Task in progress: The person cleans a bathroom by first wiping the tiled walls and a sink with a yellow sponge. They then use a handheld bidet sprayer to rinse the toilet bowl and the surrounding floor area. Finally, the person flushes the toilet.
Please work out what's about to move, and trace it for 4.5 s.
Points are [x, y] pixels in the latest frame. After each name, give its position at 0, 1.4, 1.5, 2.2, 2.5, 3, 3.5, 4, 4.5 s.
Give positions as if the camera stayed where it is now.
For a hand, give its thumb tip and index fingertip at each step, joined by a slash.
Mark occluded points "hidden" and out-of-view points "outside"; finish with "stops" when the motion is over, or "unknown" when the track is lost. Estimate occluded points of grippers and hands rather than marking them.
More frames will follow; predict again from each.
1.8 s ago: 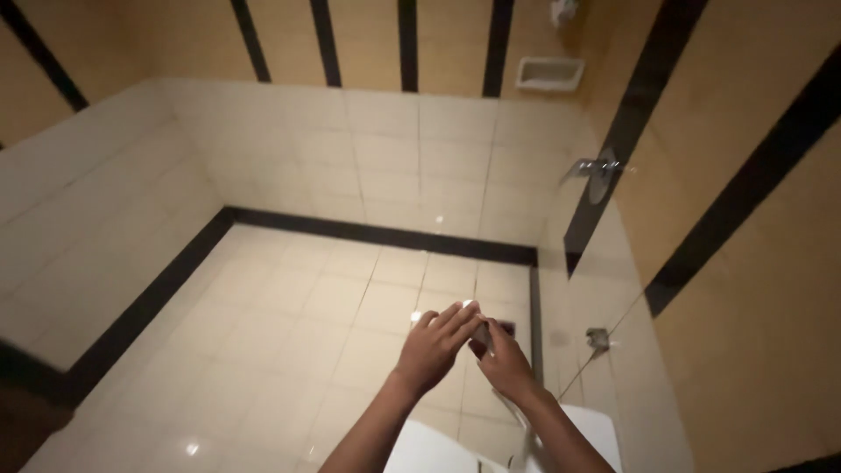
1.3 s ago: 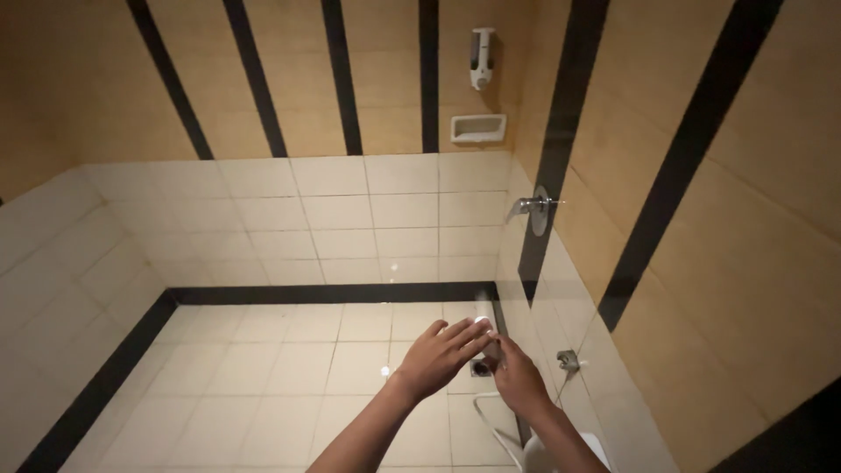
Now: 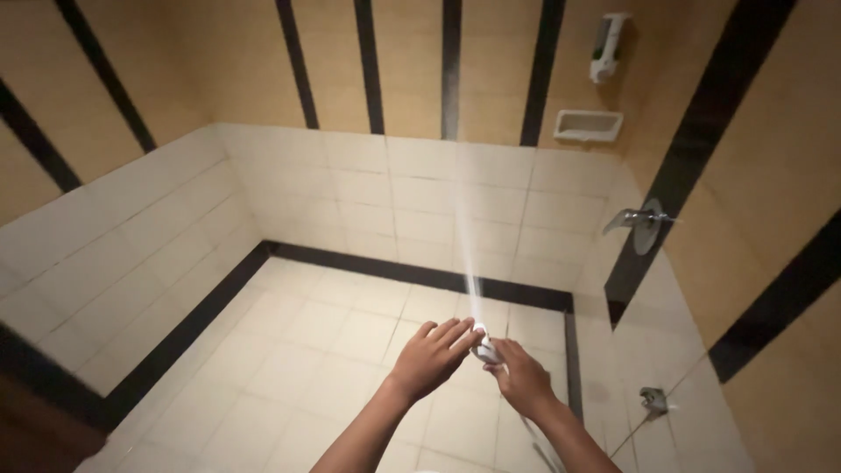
white handheld bidet sprayer: [485, 348] [334, 430] [329, 435] [385, 447] [386, 462] [376, 461] [455, 438] outside [660, 443]
left hand: [461, 351]/[479, 330] [314, 429]/[321, 409] [311, 434]/[317, 413] [382, 456]/[378, 432] outside/[385, 456] outside/[383, 449] [456, 459]/[468, 432] outside [601, 472]/[630, 444]
right hand: [487, 367]/[488, 344] [344, 430]/[333, 410] [339, 435]/[327, 416] [389, 461]/[380, 438] outside/[396, 463] outside/[395, 458] [476, 469]/[477, 445] outside [649, 470]/[664, 463]

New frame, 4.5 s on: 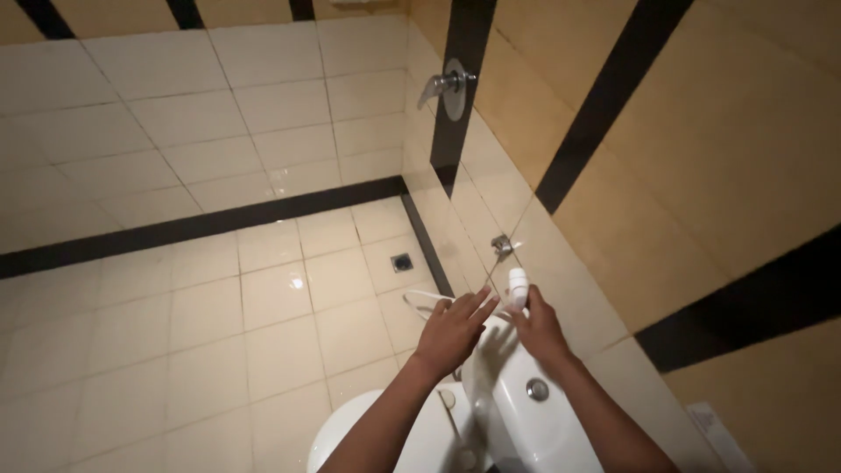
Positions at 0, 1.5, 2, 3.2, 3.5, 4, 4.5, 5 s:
white handheld bidet sprayer: [518, 289] [511, 229] [498, 220] stops
left hand: [479, 332]/[493, 298] [462, 299]/[466, 272] [440, 308]/[441, 278] [327, 393]/[309, 357] [248, 433]/[236, 400] [261, 386]/[250, 361] [337, 355]/[329, 325] [338, 364]/[340, 327]
right hand: [508, 308]/[515, 296] [503, 251]/[514, 242] [477, 263]/[494, 241] [329, 380]/[321, 356] [253, 427]/[240, 398] [266, 382]/[258, 364] [340, 335]/[335, 323] [345, 338]/[344, 322]

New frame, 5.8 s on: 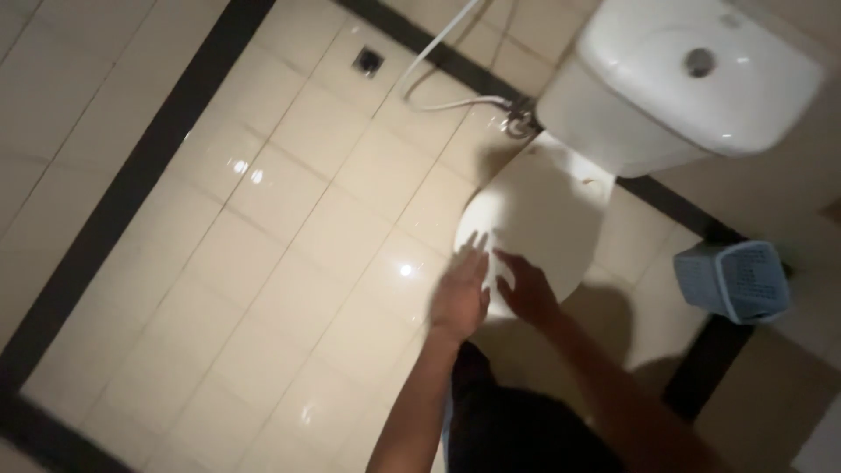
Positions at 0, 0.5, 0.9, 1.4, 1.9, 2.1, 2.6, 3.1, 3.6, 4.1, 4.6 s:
white toilet lid: [532, 230] [532, 230] [532, 230] [532, 230] [532, 230] [532, 230] [532, 230] [532, 230] [532, 230] [532, 230] [520, 209]
left hand: [473, 280]/[484, 239] [537, 303]/[555, 265] [555, 297]/[569, 251] [531, 267]/[551, 220] [524, 253]/[552, 211] [524, 249]/[553, 205] [524, 265]/[545, 220] [463, 312]/[482, 269] [456, 271]/[458, 237] [450, 229]/[478, 226] [446, 259]/[470, 255]
right hand: [499, 279]/[498, 250] [569, 287]/[577, 259] [581, 269]/[581, 239] [552, 261]/[551, 228] [540, 248]/[554, 214] [538, 248]/[547, 214] [543, 260]/[550, 222] [485, 309]/[487, 278] [475, 275]/[479, 249] [476, 252]/[475, 228] [466, 283]/[477, 252]

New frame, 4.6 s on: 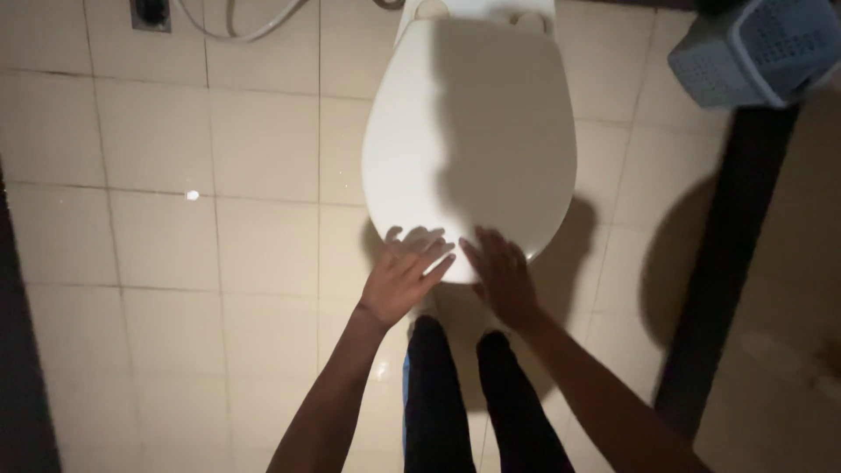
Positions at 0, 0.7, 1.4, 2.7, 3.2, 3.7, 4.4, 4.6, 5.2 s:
white toilet lid: [469, 147] [486, 147] outside outside stops
left hand: [424, 273]/[452, 253] [457, 255]/[439, 211] [445, 61]/[437, 21] outside [149, 179]/outside [65, 422]/outside outside outside outside
right hand: [472, 287]/[465, 241] [510, 263]/[498, 223] [515, 42]/outside outside [184, 144]/[35, 27] [85, 399]/outside outside outside outside

